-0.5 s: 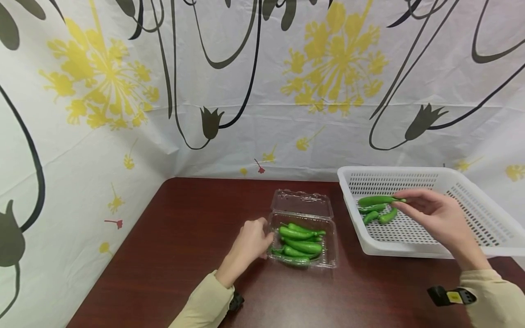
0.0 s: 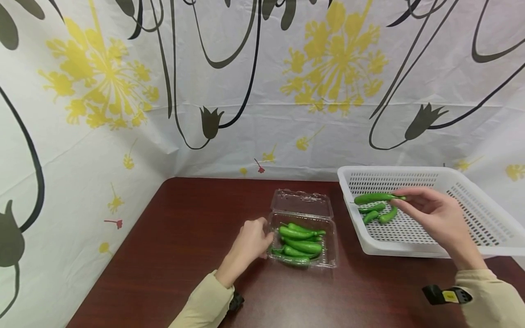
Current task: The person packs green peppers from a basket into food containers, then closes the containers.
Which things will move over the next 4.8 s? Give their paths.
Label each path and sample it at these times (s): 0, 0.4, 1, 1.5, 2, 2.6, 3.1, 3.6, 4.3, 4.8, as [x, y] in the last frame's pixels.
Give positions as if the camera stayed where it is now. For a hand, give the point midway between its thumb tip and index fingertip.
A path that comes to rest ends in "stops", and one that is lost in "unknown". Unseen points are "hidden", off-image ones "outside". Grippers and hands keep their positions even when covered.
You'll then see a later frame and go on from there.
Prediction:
curved green pepper: [373, 197] [365, 198] [354, 201] [347, 205] [339, 206] [330, 209] [323, 212] [318, 214] [307, 219] [303, 222]
right hand: [400, 200] [393, 201] [381, 204] [373, 207] [366, 210] [356, 214] [349, 216] [344, 218] [332, 221] [327, 224]

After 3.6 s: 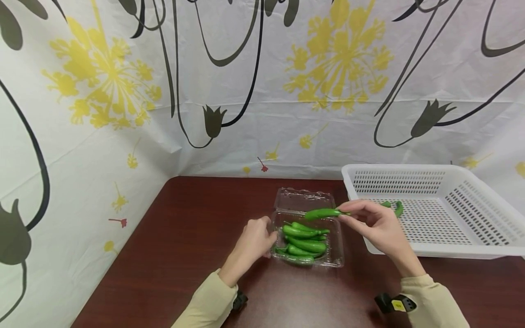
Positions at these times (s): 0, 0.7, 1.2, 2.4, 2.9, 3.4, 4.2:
curved green pepper: [322, 213] [311, 218] [307, 221] [297, 234] [294, 237] [293, 239] [293, 241]
right hand: [348, 217] [336, 220] [331, 223] [317, 234] [314, 238] [313, 239] [312, 242]

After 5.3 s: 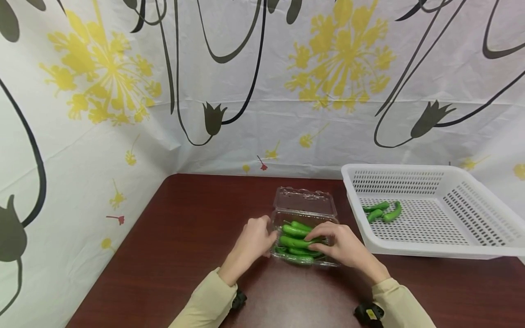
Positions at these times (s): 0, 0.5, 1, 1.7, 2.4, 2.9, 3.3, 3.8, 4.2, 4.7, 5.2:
right hand: [312, 245] [314, 247] [314, 254] [314, 255] [318, 246] [319, 243] [322, 239] [331, 232] [339, 229] [349, 227] [359, 226]

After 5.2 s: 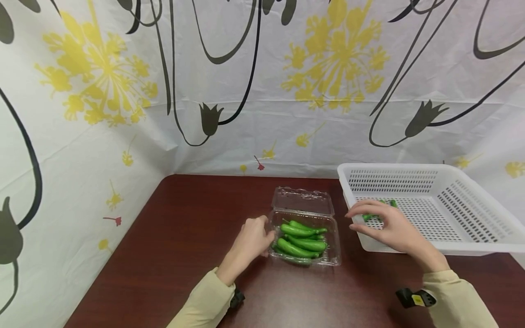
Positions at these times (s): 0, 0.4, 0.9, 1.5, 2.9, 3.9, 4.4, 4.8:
right hand: [355, 224] [363, 223] [371, 223] [379, 222] [390, 225] [401, 229] [403, 232] [404, 235]

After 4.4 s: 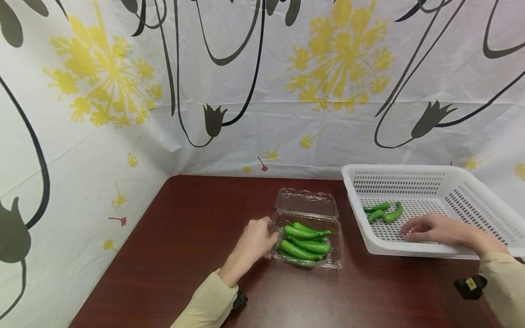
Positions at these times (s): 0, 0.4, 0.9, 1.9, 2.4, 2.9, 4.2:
green pepper with thin stem: hidden hidden hidden hidden hidden [414, 241] [415, 229]
right hand: [409, 235] [410, 238] [411, 239] [417, 244] unknown

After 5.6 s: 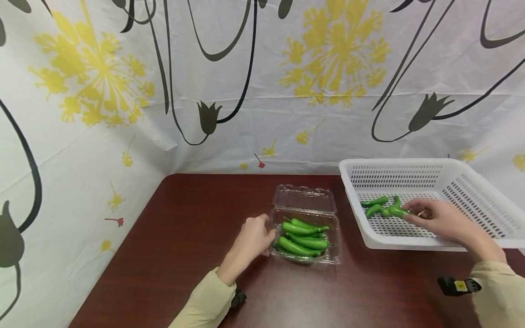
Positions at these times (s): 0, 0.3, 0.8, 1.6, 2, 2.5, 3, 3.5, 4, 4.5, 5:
green pepper with thin stem: [404, 214] [403, 213] [398, 209] [393, 205] [386, 205] [379, 206] [375, 207] [370, 208] [365, 210] [356, 212] [346, 216]
right hand: [407, 215] [406, 213] [404, 210] [395, 209] [389, 208] [382, 209] [378, 210] [372, 211] [368, 212] [359, 214] [350, 218]

